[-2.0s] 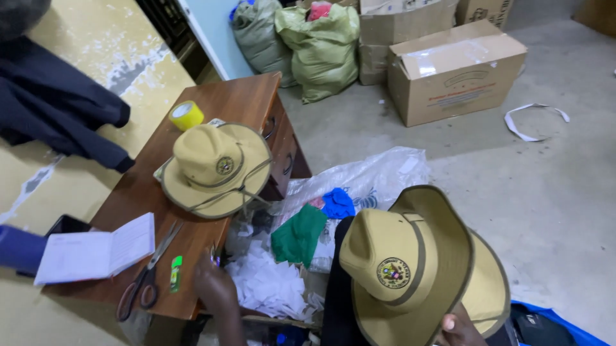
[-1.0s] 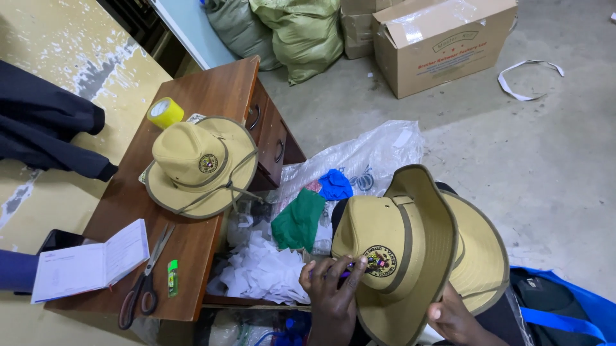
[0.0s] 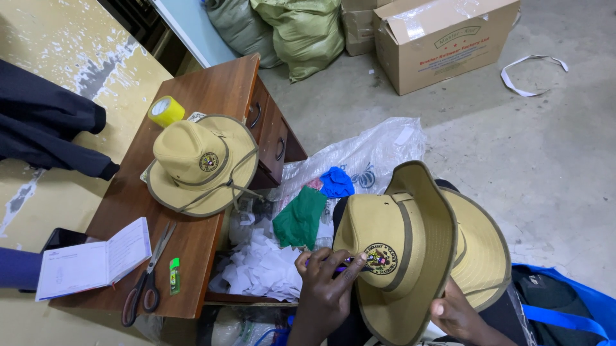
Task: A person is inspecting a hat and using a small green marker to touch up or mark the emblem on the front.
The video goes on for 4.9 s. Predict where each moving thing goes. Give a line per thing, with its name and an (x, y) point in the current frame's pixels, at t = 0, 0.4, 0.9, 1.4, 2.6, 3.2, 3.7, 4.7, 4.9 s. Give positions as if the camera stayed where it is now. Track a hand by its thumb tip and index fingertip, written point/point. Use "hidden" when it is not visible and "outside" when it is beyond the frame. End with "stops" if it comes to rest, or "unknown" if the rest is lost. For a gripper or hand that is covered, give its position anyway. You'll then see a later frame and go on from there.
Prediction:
small purple thread snips: (346, 266) (346, 264) (348, 263) (357, 261) (364, 272) (365, 272) (365, 271) (369, 267) (365, 265)
left hand: (348, 273)/(364, 257) (344, 272)/(365, 258) (345, 269)/(366, 258) (351, 277)/(367, 254) (371, 275)/(364, 261) (373, 274)/(365, 260) (369, 272)/(368, 259) (380, 277)/(376, 261) (372, 275)/(370, 260)
right hand: (433, 306)/(408, 260) (434, 303)/(414, 258) (435, 303)/(412, 256) (434, 305)/(415, 254) (435, 307)/(410, 254) (429, 310)/(404, 259) (419, 309)/(402, 260) (428, 300)/(410, 258) (430, 302)/(411, 254)

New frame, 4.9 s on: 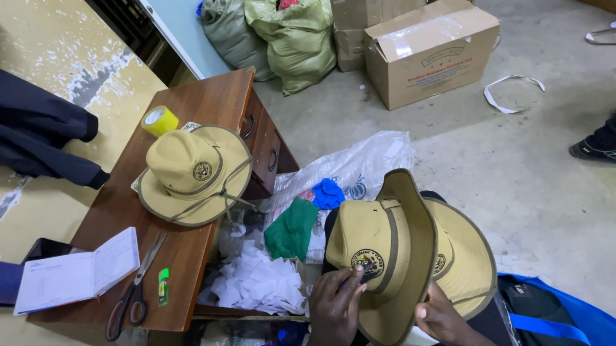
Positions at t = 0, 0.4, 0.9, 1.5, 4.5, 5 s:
khaki brimmed hat with round emblem: (381, 254) (381, 254) (381, 255) (380, 255) (369, 276) (368, 244)
left hand: (363, 283)/(360, 267) (361, 282)/(360, 266) (361, 285)/(363, 267) (357, 287)/(361, 268) (318, 296)/(335, 291) (334, 270)/(324, 246)
right hand: (418, 308)/(400, 262) (417, 308)/(399, 261) (418, 309)/(401, 260) (416, 308)/(400, 255) (461, 246)/(410, 242) (379, 326)/(380, 280)

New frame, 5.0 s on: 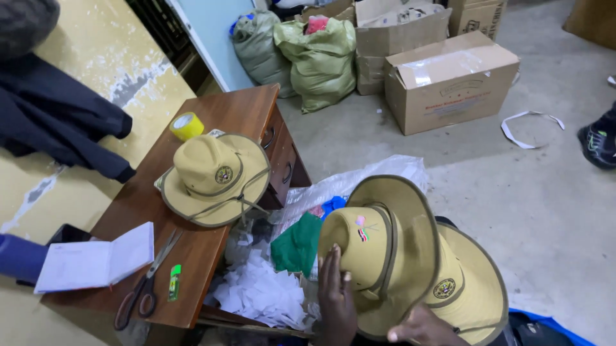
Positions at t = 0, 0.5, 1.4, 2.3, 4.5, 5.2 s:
khaki brimmed hat with round emblem: (379, 254) (393, 269) (398, 265) (396, 266) (385, 264) (200, 167)
small purple thread snips: hidden hidden (365, 283) (364, 284) (357, 329) (398, 300)
left hand: (345, 274)/(337, 250) (344, 291)/(354, 280) (367, 290)/(357, 270) (361, 290)/(360, 273) (347, 323)/(357, 297) (256, 205)/(258, 197)
right hand: (386, 336)/(388, 293) (456, 304)/(409, 295) (414, 327)/(415, 287) (413, 332)/(399, 296) unknown

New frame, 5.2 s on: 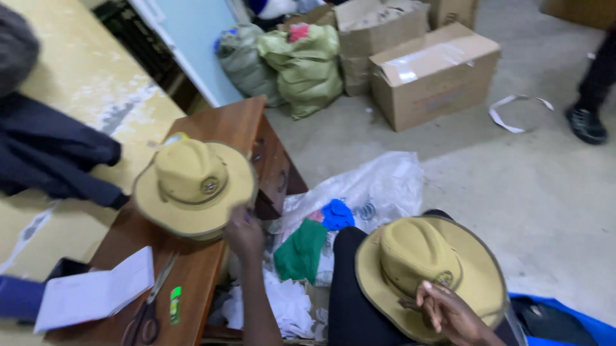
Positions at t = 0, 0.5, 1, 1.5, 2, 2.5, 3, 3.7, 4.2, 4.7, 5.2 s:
khaki brimmed hat with round emblem: (428, 271) (440, 266) (440, 230) (397, 239) (375, 248) (362, 213) (356, 219) (335, 201) (362, 213) (360, 223) (364, 226)
small purple thread snips: (392, 302) (414, 286) (370, 267) (358, 290) (371, 288) (368, 292) (378, 295) stops
left hand: (250, 216)/(252, 209) (428, 288)/(424, 265) (381, 257)/(380, 254) (374, 274)/(369, 267) (372, 295)/(364, 267) (379, 298)/(376, 277) (385, 299)/(377, 281) (378, 295)/(368, 280) (379, 299)/(373, 283) (382, 297)/(376, 279) (379, 297)/(379, 280)
right hand: (424, 286)/(415, 307) (400, 336)/outside (457, 294)/(457, 300) (471, 295)/(425, 274) (425, 306)/(415, 268) (421, 307)/(414, 268) (421, 311)/(412, 271) (416, 305)/(412, 271) (429, 306)/(420, 268) (430, 303)/(419, 269) (430, 300)/(419, 269)

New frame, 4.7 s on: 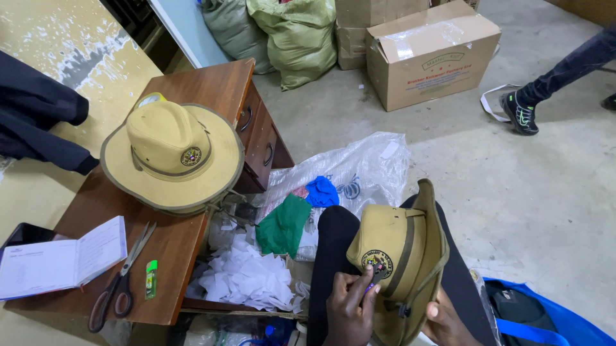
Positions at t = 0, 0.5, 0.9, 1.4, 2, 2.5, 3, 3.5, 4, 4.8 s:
small purple thread snips: (372, 281) (369, 279) (372, 276) (371, 282) (370, 274) (374, 277) (374, 277) (363, 279) (360, 280) (351, 276)
left hand: (375, 285)/(370, 267) (372, 285)/(373, 267) (369, 285)/(371, 268) (383, 282)/(372, 269) (374, 279)/(367, 265) (375, 280)/(370, 263) (376, 282)/(374, 265) (371, 281)/(366, 265) (367, 284)/(367, 267) (358, 283)/(361, 265)
right hand: (428, 297)/(414, 257) (428, 294)/(414, 256) (421, 296)/(412, 263) (416, 312)/(402, 262) (432, 304)/(411, 261) (425, 306)/(411, 266) (421, 311)/(408, 267) (431, 307)/(414, 265) stops

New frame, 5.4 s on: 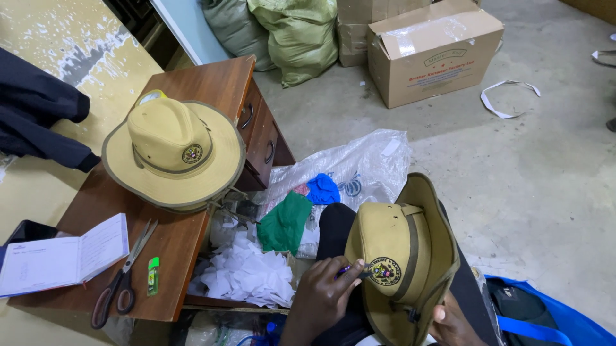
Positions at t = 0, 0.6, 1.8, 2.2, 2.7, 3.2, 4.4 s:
right hand: (436, 303)/(420, 262) (436, 306)/(419, 263) (436, 299)/(416, 254) (439, 293)/(418, 249) (439, 291)/(414, 251) stops

